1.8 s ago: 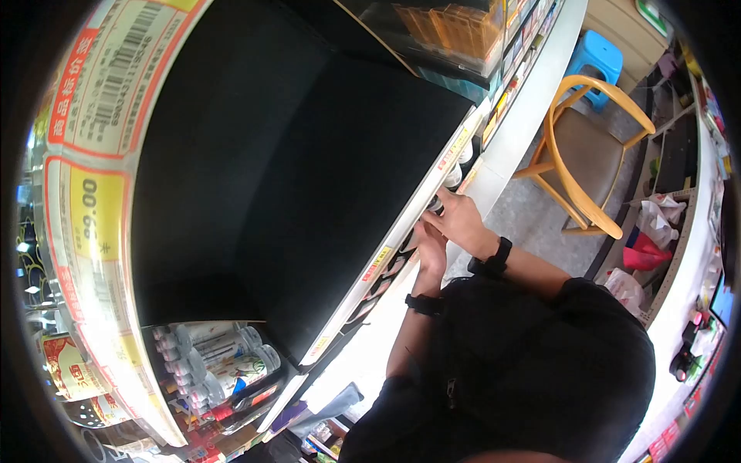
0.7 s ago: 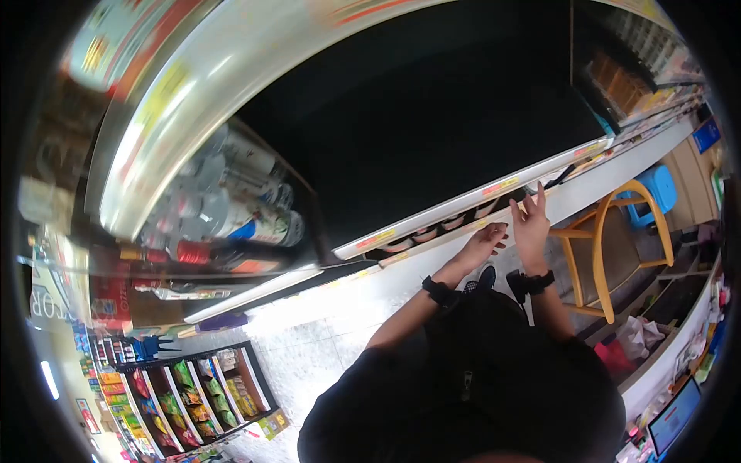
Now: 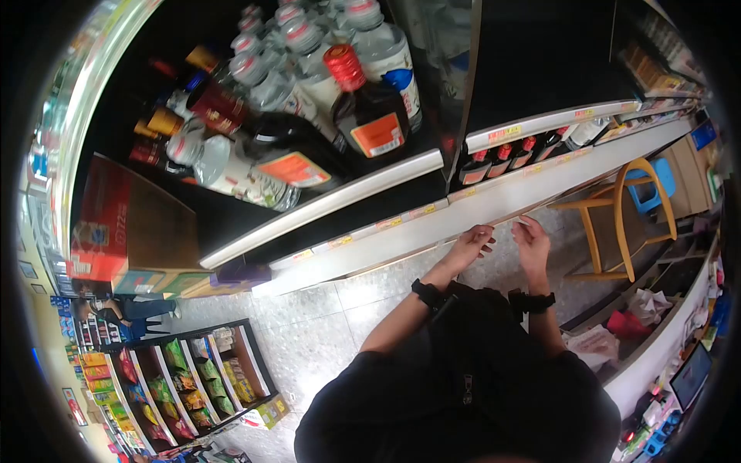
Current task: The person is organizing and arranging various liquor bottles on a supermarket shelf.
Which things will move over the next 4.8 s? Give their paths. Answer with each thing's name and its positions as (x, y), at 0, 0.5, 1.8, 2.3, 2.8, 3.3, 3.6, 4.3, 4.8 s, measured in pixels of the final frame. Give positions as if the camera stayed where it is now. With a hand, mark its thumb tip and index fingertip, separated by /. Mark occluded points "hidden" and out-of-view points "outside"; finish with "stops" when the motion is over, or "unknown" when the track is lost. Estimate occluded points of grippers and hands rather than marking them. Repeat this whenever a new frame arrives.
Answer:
clear liquor bottle with pink cap: hidden hidden hidden hidden (332, 243) (489, 272) (525, 246) (618, 171) (610, 135)
left hand: (488, 231)/(492, 230) (471, 306)/(476, 303) (287, 252)/(297, 250) (289, 236)/(298, 233) (309, 228)/(323, 223) (423, 243)/(431, 246) (467, 228)/(469, 238) (554, 162)/(553, 175) (561, 138)/(557, 145)
right hand: (513, 225)/(517, 217) (492, 299)/(495, 291) (244, 211)/(251, 206) (287, 226)/(295, 219) (334, 270)/(336, 236) (471, 290)/(485, 259) (508, 259)/(527, 237) (596, 185)/(610, 175) (591, 149)/(600, 136)

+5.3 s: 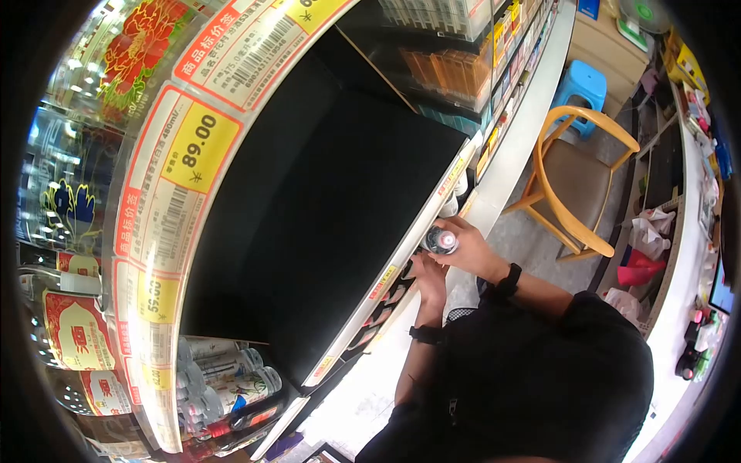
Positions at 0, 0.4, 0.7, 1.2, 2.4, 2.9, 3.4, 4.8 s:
clear liquor bottle with pink cap: (439, 240) (435, 232) (427, 239) (427, 242) hidden (418, 235) stops
left hand: (409, 253)/(430, 241) (415, 249)/(428, 236) (413, 253)/(423, 240) (420, 272)/(418, 259) (389, 385)/(397, 373) (428, 425)/(434, 416) (378, 436)/(383, 428) (286, 390)/(284, 383)
right hand: (432, 252)/(434, 224) (421, 243)/(426, 213) (413, 245)/(425, 216) (415, 240)/(419, 221) (449, 319)/(443, 309) (468, 387)/(463, 383) (407, 407)/(402, 409) (301, 418)/(299, 413)

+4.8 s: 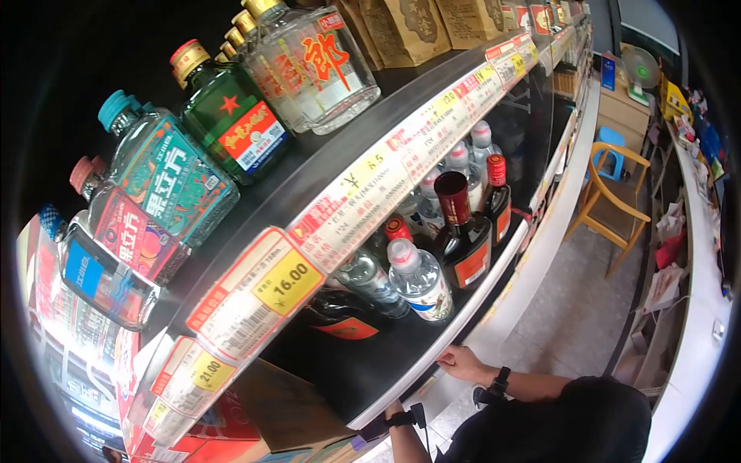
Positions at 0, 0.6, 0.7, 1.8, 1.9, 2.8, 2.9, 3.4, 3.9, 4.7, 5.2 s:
clear liquor bottle with pink cap: hidden hidden hidden (589, 303) (605, 287) (604, 192) (599, 182) (585, 157) (576, 157) (565, 161) (566, 160)
left hand: (399, 350)/(391, 347) (402, 356)/(394, 352) (415, 358)/(407, 353) (568, 324)/(558, 303) (583, 312)/(576, 289) (591, 227)/(575, 206) (589, 218)/(572, 200) (583, 192)/(564, 177) (578, 189)/(558, 174) (575, 183)/(562, 176) (568, 195)/(561, 194)
right hand: (439, 365)/(437, 358) (419, 370)/(418, 363) (420, 363)/(420, 358) (597, 313)/(592, 277) (609, 302)/(605, 270) (603, 210)/(602, 193) (598, 201)/(598, 184) (585, 173)/(582, 156) (576, 168)/(572, 154) (560, 166)/(558, 155) (559, 164)/(558, 154)

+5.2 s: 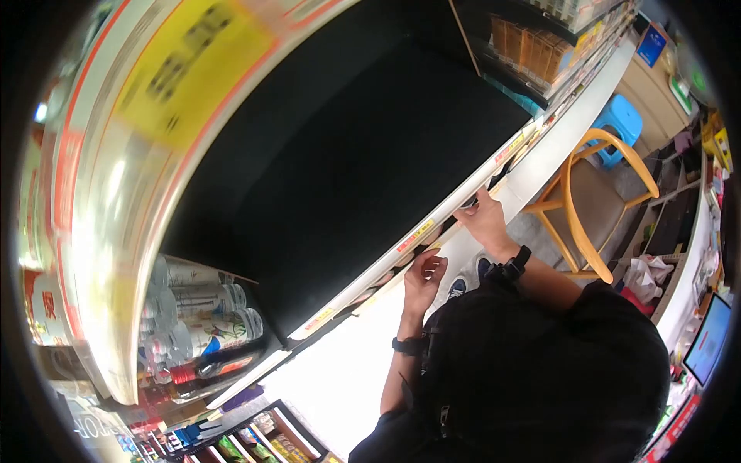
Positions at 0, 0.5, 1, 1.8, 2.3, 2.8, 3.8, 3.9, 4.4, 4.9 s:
small dark liquor bottle with red cap and orange label: (219, 366) (219, 366) (219, 366) (219, 366) (219, 366) (219, 366) (274, 442) (298, 428) (402, 259) (457, 96)
left hand: (444, 262)/(438, 251) (417, 287)/(412, 281) (418, 308)/(414, 313) (421, 358)/(421, 360) (345, 377)/(351, 378) (272, 387)/(275, 390) (306, 416)/(280, 398) (331, 400)/(305, 379) (402, 283)/(355, 248) (473, 141)/(425, 118)
right hand: (451, 208)/(465, 182) (461, 209)/(478, 183) (471, 265)/(478, 253) (502, 316)/(504, 309) (363, 380)/(361, 370) (195, 379)/(171, 370) (256, 458)/(224, 462) (278, 454)/(239, 445) (415, 280)/(420, 200) (461, 120)/(475, 65)

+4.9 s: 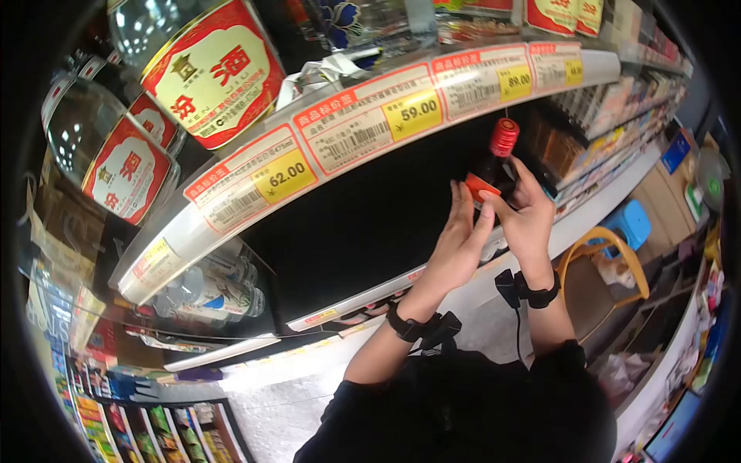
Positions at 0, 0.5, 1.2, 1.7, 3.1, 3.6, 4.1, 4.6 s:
small dark liquor bottle with red cap and orange label: (491, 174) (503, 152) (499, 131) (496, 118) stops
large dark liquor bottle with maroon cap and orange label: (169, 328) (169, 328) (169, 328) (169, 328) (174, 325) (211, 354) (317, 413) (441, 326)
left hand: (493, 207)/(463, 184) (507, 180)/(492, 168) (497, 204)/(493, 191) (462, 263)/(455, 278) (198, 365)/(188, 349) (198, 369)/(187, 351) (249, 380)/(252, 353) (398, 314)/(381, 285)
right hand: (489, 192)/(510, 155) (502, 165)/(520, 134) (490, 129)/(509, 111) (495, 211)/(502, 193) (189, 345)/(192, 323) (226, 368)/(213, 343) (302, 397)/(295, 371) (443, 307)/(466, 277)

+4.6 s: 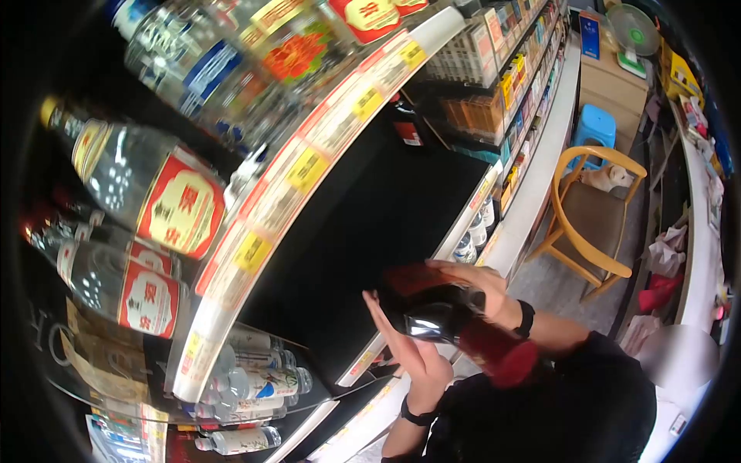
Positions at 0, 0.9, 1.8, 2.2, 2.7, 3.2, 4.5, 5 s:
large dark liquor bottle with maroon cap and orange label: (440, 313) (419, 178) (398, 148) (392, 134) (387, 137) (374, 172) stops
clear liquor bottle with pink cap and illustrated label: (241, 440) (241, 440) (241, 440) (241, 440) (241, 440) (241, 440) (238, 439) outside
left hand: (411, 325)/(388, 311) (419, 213)/(410, 198) (416, 165)/(405, 168) (405, 149)/(387, 157) (404, 153)/(390, 161) (421, 249)/(422, 265) (258, 439)/(242, 445) outside/(287, 452)
right hand: (438, 298)/(437, 263) (430, 205)/(438, 173) (426, 175)/(434, 164) (420, 157)/(424, 155) (424, 163)/(433, 157) (437, 217)/(436, 213) (291, 448)/(286, 443) outside/(295, 453)

